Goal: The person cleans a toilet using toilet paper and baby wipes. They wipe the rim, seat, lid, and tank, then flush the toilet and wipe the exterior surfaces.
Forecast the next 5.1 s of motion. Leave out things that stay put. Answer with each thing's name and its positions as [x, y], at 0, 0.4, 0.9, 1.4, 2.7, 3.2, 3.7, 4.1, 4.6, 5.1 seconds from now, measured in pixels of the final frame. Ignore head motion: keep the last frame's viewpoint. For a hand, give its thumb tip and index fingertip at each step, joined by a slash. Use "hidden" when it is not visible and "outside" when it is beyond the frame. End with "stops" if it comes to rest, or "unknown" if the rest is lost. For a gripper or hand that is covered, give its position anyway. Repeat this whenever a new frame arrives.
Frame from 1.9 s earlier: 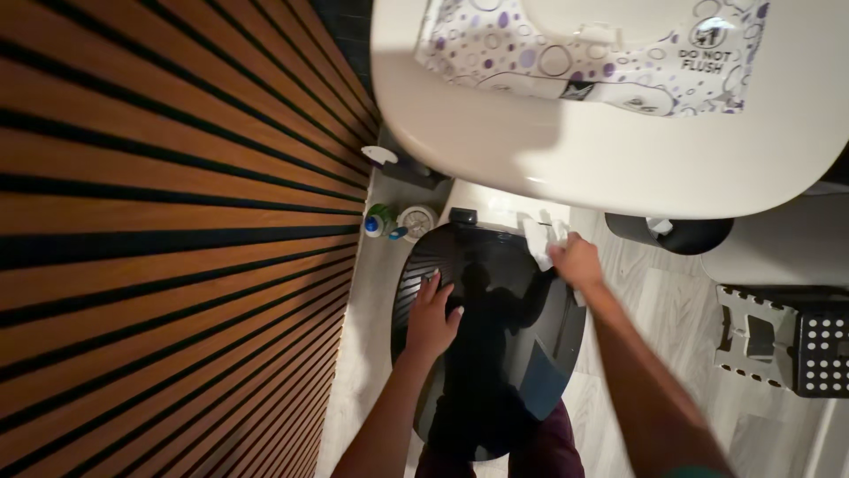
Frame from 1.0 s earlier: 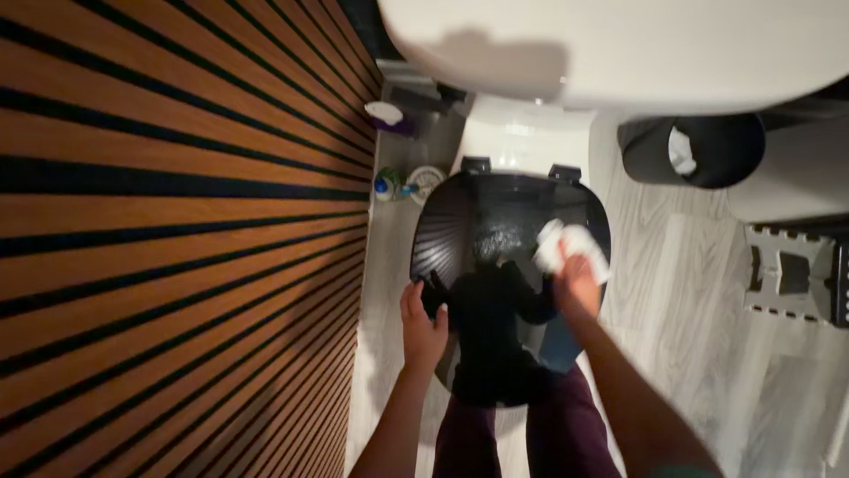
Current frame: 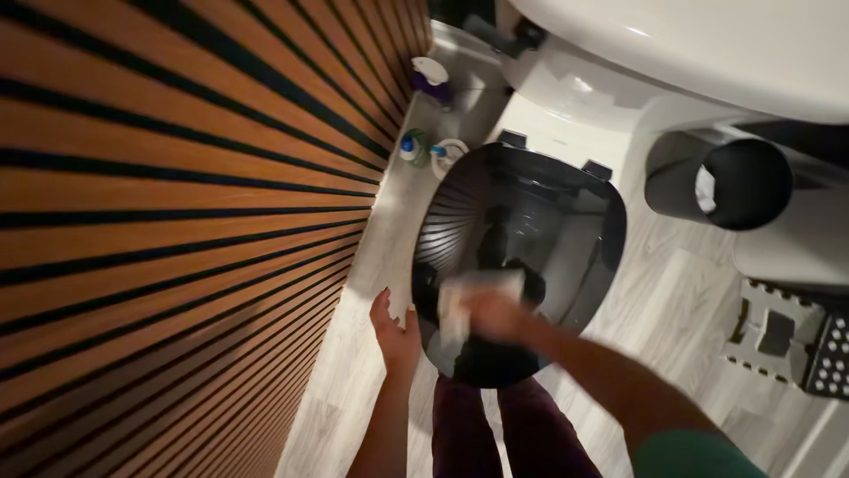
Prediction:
white wipe: [471, 300] [452, 214] [509, 378] [656, 315] [452, 245] [603, 234] [530, 345] [455, 320] [548, 229] [548, 229]
black toilet lid: [515, 262] [515, 262] [516, 260] [539, 293] [615, 112] [599, 124] [602, 132] stops
left hand: [411, 308]/[387, 289] [389, 311]/[370, 299] [439, 332]/[409, 321] [433, 338]/[426, 329] [605, 54]/[583, 56] [538, 78]/[510, 33] [517, 105]/[493, 37] [483, 141]/[484, 64] [479, 141]/[493, 65] [479, 126]/[489, 44]
right hand: [475, 297]/[461, 289] [444, 221]/[428, 198] [510, 394]/[493, 386] [659, 307]/[650, 310] [445, 264]/[441, 253] [598, 261]/[597, 250] [513, 357]/[529, 326] [449, 327]/[446, 318] [512, 302]/[522, 288] [520, 335]/[518, 326]

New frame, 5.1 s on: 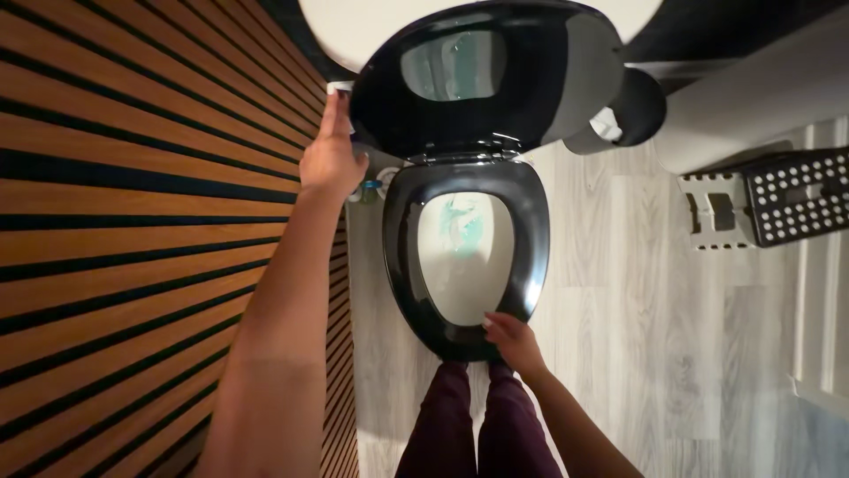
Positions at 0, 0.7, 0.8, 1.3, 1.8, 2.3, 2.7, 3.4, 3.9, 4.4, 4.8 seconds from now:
black toilet lid: [480, 74] [468, 70] [463, 71] [492, 80] [483, 222] [440, 243] stops
left hand: [364, 159]/[340, 94] [358, 138]/[322, 94] [366, 133]/[312, 96] [364, 134]/[349, 111] [358, 128]/[365, 126] [376, 151]/[359, 100] [337, 148]/[315, 99] [388, 185]/[364, 123] [390, 184]/[351, 122] [390, 179]/[347, 122] [395, 177]/[348, 121]
right hand: [488, 323]/[486, 316] [455, 242]/[448, 217] [455, 237]/[447, 212] [371, 182]/[357, 158] [469, 280]/[445, 265] [441, 406]/[411, 384] [365, 166]/[344, 128] [343, 132]/[311, 89] [352, 127]/[325, 93] [350, 122]/[327, 89] [350, 126]/[322, 94]

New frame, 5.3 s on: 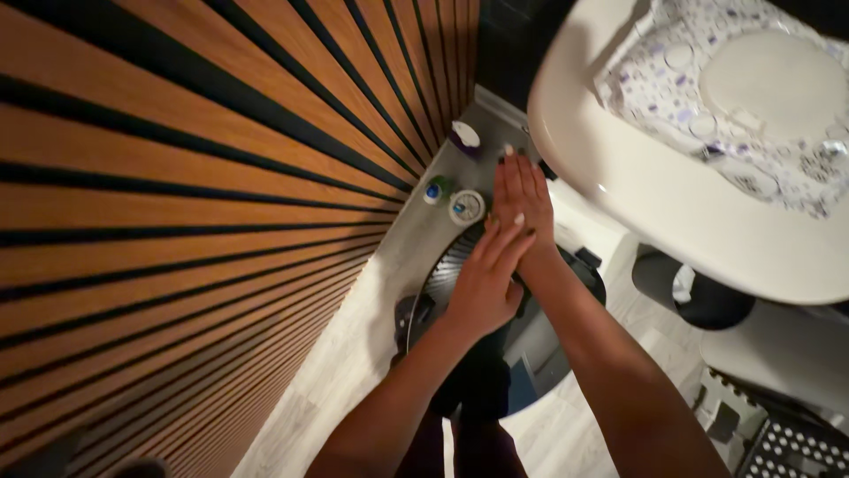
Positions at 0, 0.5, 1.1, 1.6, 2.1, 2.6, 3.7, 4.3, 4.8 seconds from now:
purple spray bottle: [466, 138] [466, 138] [464, 161] [458, 170] [471, 143] [452, 116] stops
green cleaner bottle with blue cap: [436, 190] [436, 190] [436, 190] [436, 190] [436, 190] [436, 190] hidden [430, 139] [435, 143]
left hand: [512, 281]/[532, 236] [455, 201]/[463, 186] [468, 167]/[471, 142] [449, 167]/[461, 152] [464, 127]/[476, 118] [463, 149]/[460, 116] [440, 151]/[444, 151] [450, 161]/[444, 144] [450, 132]/[432, 132]
right hand: [500, 204]/[504, 161] [470, 213]/[481, 175] [440, 220]/[438, 205] [434, 218]/[443, 193] [429, 223]/[437, 207] [431, 233]/[438, 218] [448, 158]/[447, 138] [458, 140]/[463, 122] [451, 143]/[460, 122]

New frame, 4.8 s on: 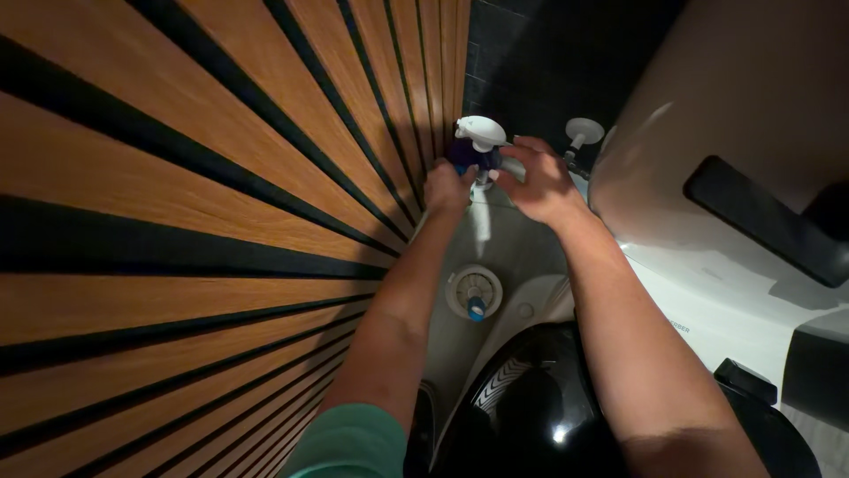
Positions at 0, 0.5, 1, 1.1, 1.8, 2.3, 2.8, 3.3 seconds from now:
blue-handled toilet brush in white holder: [474, 295] [474, 295] [473, 303] [469, 302] [492, 284] [522, 228] [575, 175] [575, 175]
left hand: [479, 170]/[452, 173] [492, 182]/[471, 160] [460, 305]/[485, 272] [454, 306]/[489, 278] [516, 274]/[513, 268] [540, 213]/[553, 185] [510, 218]/[511, 195] [515, 289]/[503, 272]
right hand: [495, 178]/[504, 150] [496, 180]/[503, 152] [494, 177]/[503, 148] [494, 177]/[503, 149] [496, 166]/[502, 145] [517, 147]/[525, 134] [495, 205]/[494, 190] [515, 326]/[559, 288]

